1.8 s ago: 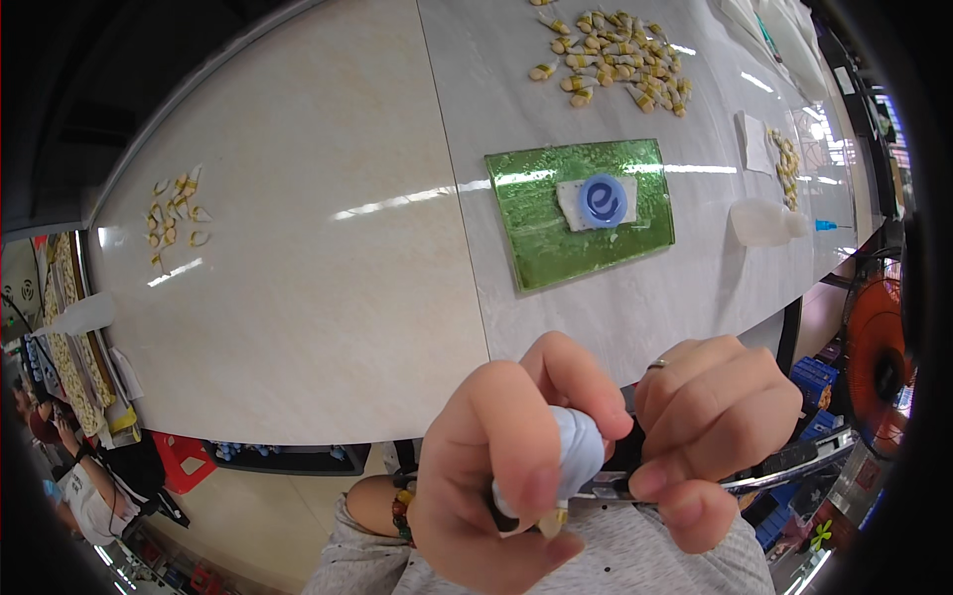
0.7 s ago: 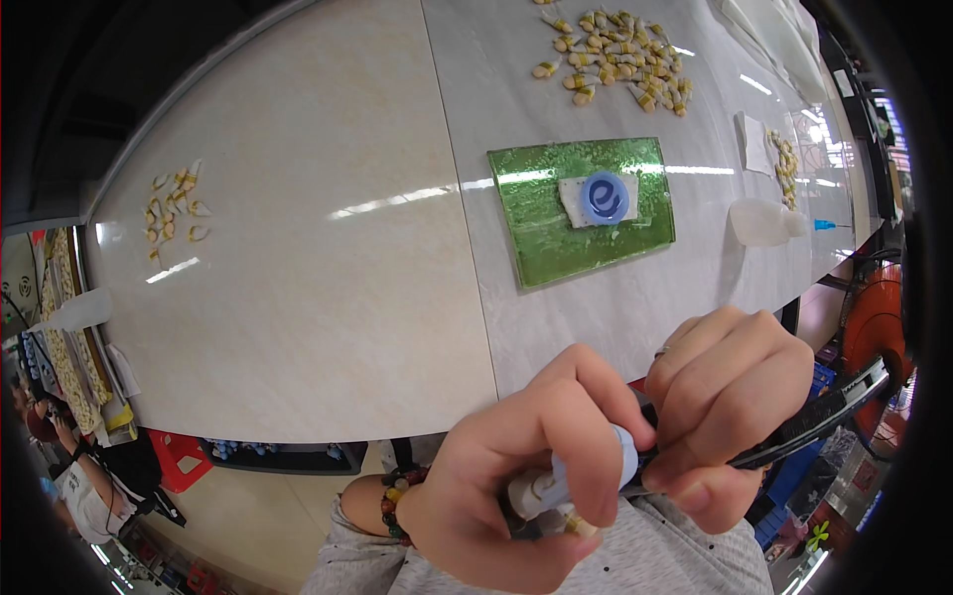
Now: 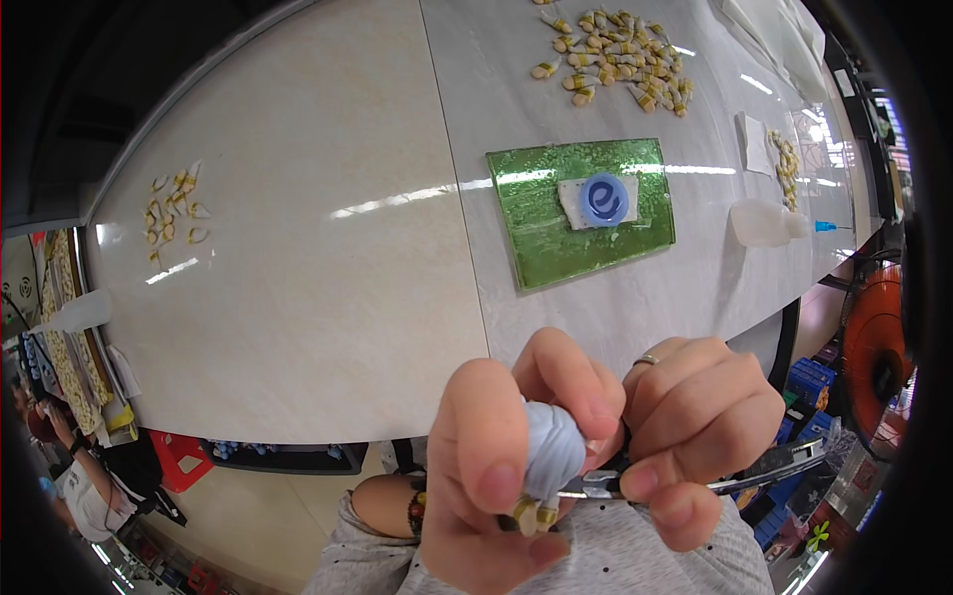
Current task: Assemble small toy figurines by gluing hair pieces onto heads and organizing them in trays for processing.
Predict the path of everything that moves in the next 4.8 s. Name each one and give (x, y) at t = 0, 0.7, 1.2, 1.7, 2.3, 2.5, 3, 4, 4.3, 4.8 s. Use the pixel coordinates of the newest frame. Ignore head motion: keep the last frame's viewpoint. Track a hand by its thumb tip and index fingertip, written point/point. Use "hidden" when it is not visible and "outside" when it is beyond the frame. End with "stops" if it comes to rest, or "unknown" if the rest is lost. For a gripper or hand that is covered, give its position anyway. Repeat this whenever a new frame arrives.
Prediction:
blue-haired toy figurine: (545, 467) (573, 491) (582, 502) (565, 488) (566, 477) (565, 467) (563, 471) (573, 458) (570, 458) (561, 458)
black utility knife: (707, 483) (714, 498) (728, 494) (844, 324) (799, 228) (792, 225) (765, 215) stops
glue bottle with blue needle tip: (767, 225) (767, 225) (767, 225) (767, 225) (767, 225) (767, 225) (818, 329) (722, 453) (718, 452) (784, 248)
left hand: (525, 552)/(450, 505) outside/(495, 577) (579, 586)/(510, 573) (589, 565)/(532, 546) (604, 544)/(619, 489) (609, 534)/(617, 479) (625, 531)/(580, 478) (627, 497)/(597, 439) (623, 496)/(598, 440) (614, 497)/(616, 452)
right hand: (638, 505)/(639, 476) (686, 525)/(668, 495) (662, 530)/(665, 495) (845, 283)/(849, 286) (807, 247)/(819, 207) (786, 260)/(805, 206) (848, 334)/(829, 253) (821, 469)/(763, 391) (824, 461)/(752, 397) (826, 261)/(818, 213)

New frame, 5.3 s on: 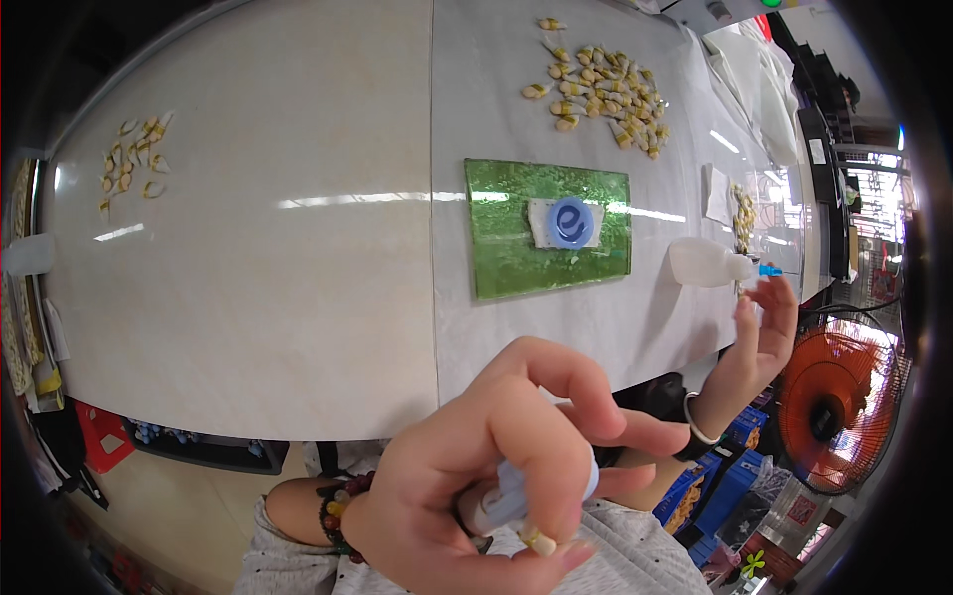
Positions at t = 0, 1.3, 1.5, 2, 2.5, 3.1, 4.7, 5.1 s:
black utility knife: hidden (743, 473) (698, 481) (704, 459) (711, 456) (700, 460) (713, 480) (713, 480)
left hand: (565, 513)/(547, 507) (551, 516)/(521, 505) (566, 531)/(544, 511) (568, 552)/(548, 505) (558, 542)/(551, 507) (576, 553)/(575, 506) (563, 547)/(554, 508) (581, 550)/(585, 502)
right hand: (742, 300)/(766, 265) (768, 496)/(758, 454) (731, 468)/(719, 452) (720, 446)/(707, 445) (720, 462)/(716, 446) (719, 458)/(707, 440) (712, 499)/(709, 477) (712, 491)/(710, 475)

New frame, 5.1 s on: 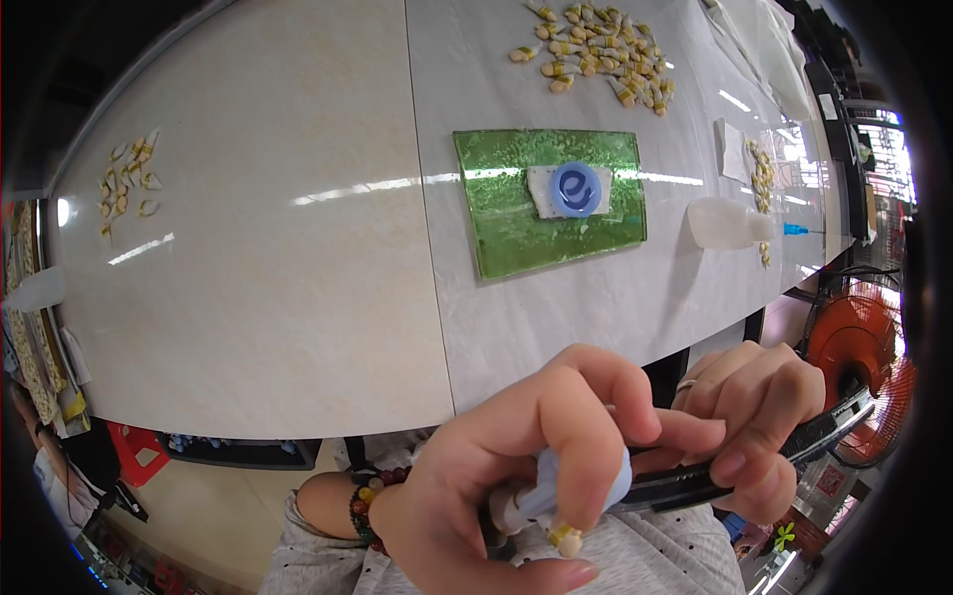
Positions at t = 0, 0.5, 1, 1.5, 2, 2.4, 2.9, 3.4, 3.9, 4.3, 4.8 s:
blue-haired toy figurine: (543, 495) (549, 492) (560, 495) (560, 490) (559, 493) (568, 495) (552, 497) (550, 498) (538, 493) (530, 484) (513, 485)
black utility knife: (737, 473) (743, 467) (750, 465) (747, 461) (749, 464) (754, 460) (750, 467) (746, 471) (747, 477) (692, 473) (677, 485)
left hand: (597, 543)/(597, 494) (559, 553)/(570, 526) (575, 551)/(595, 519) (579, 546)/(596, 522) (573, 563)/(610, 502) (582, 568)/(621, 505) (569, 575)/(612, 508) (572, 569)/(608, 506) (564, 526)/(572, 502) (559, 558)/(456, 561) (513, 544)/(425, 497)
right hand: (737, 480)/(737, 458) (748, 471)/(742, 452) (756, 465)/(748, 447) (754, 468)/(746, 450) (753, 470)/(745, 453) (746, 489)/(745, 459) (792, 460)/(769, 441) (763, 470)/(747, 454) (768, 472)/(758, 455) (742, 450)/(715, 447) (724, 477)/(705, 462)

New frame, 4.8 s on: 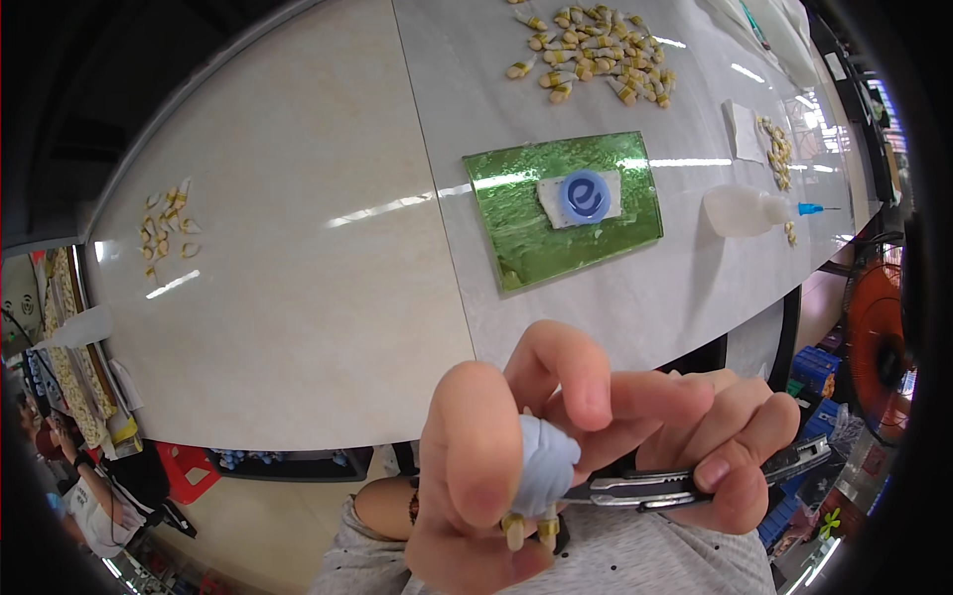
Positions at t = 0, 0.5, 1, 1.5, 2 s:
blue-haired toy figurine: (536, 480) (552, 465) (614, 458) (774, 403) hidden
black utility knife: (700, 482) (838, 298) (787, 222) stops
left hand: (536, 537)/(453, 490) (553, 550)/(534, 455) (572, 559)/(592, 456) (729, 541)/(756, 379) (717, 451)/(732, 311)
right hand: (745, 475)/(730, 459) (839, 255)/(842, 248) (814, 283)/(826, 254) (772, 426)/(783, 394) (730, 246)/(734, 242)

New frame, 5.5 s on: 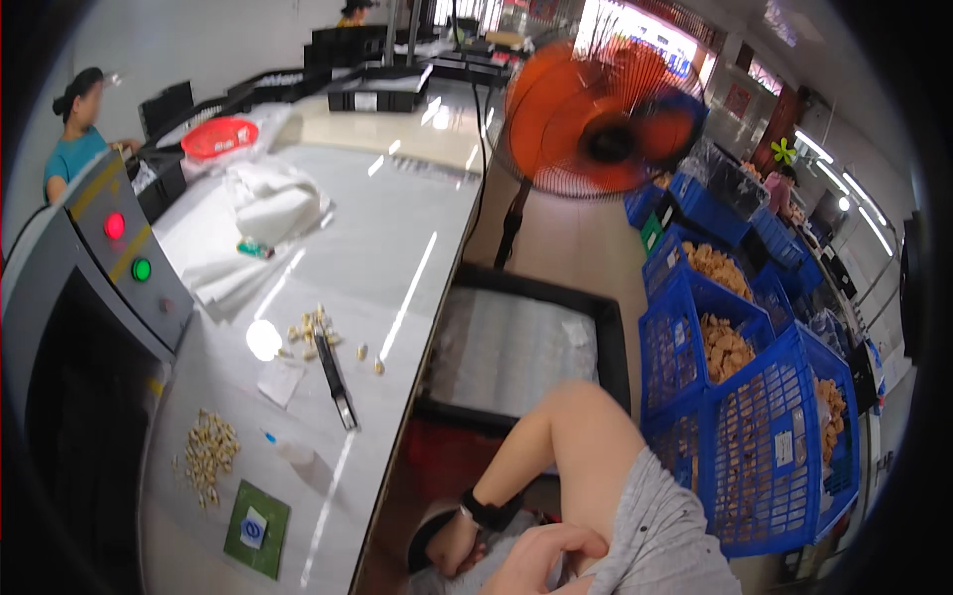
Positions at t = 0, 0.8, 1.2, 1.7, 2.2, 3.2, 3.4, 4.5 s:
left hand: outside/(617, 580) outside outside outside/(593, 587) outside outside outside (524, 575)/(500, 544)
right hand: (453, 571)/(475, 564) (451, 576)/(471, 570) (452, 575)/(471, 569) (448, 577)/(470, 569) (449, 571)/(471, 565) (449, 574)/(472, 567) (451, 572)/(473, 565) (461, 551)/(481, 547)

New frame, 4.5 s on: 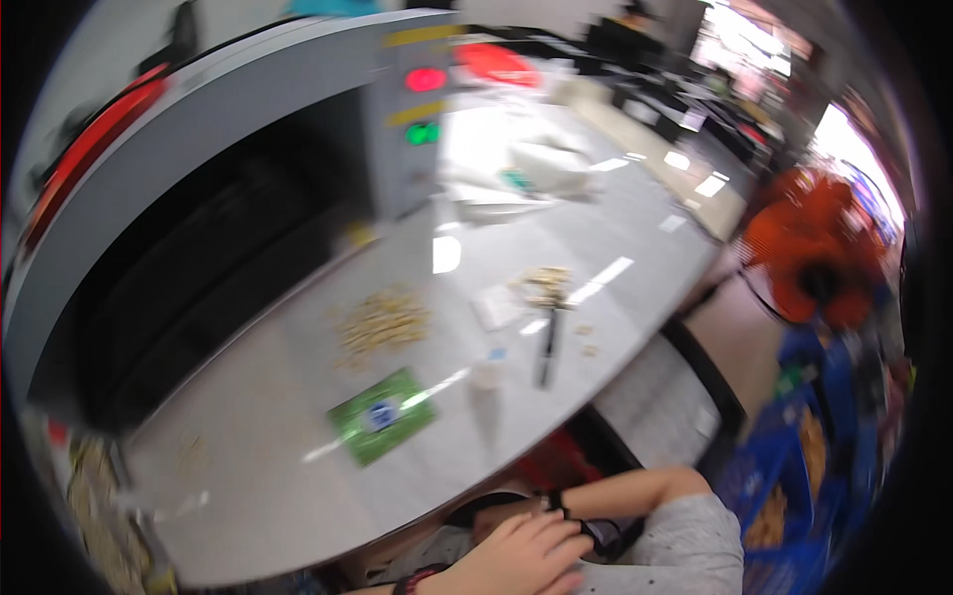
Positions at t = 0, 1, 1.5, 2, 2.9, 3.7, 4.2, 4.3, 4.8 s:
glue bottle with blue needle tip: (487, 372) (487, 372) (487, 372) (487, 372) (487, 372) (493, 361) (445, 450) (439, 458) (435, 498)
blue-haired toy figurine: hidden hidden hidden (261, 477) (365, 528) (346, 540) (326, 518) (336, 518) (344, 527)
left hand: (579, 583)/(587, 548) (175, 247)/(172, 236) (185, 273)/(179, 271) (252, 435)/(276, 462) (382, 579)/(363, 496) (388, 566)/(336, 515) (310, 540)/(345, 486) (313, 529)/(359, 484) (391, 557)/(326, 507)
right hand: (482, 536)/(499, 544) (467, 535)/(470, 538) (465, 539)/(488, 546) (483, 556)/(492, 557) (394, 543)/(356, 492) (490, 377)/(501, 340) (501, 446)/(445, 408) (492, 455)/(439, 420) (482, 512)/(442, 489)

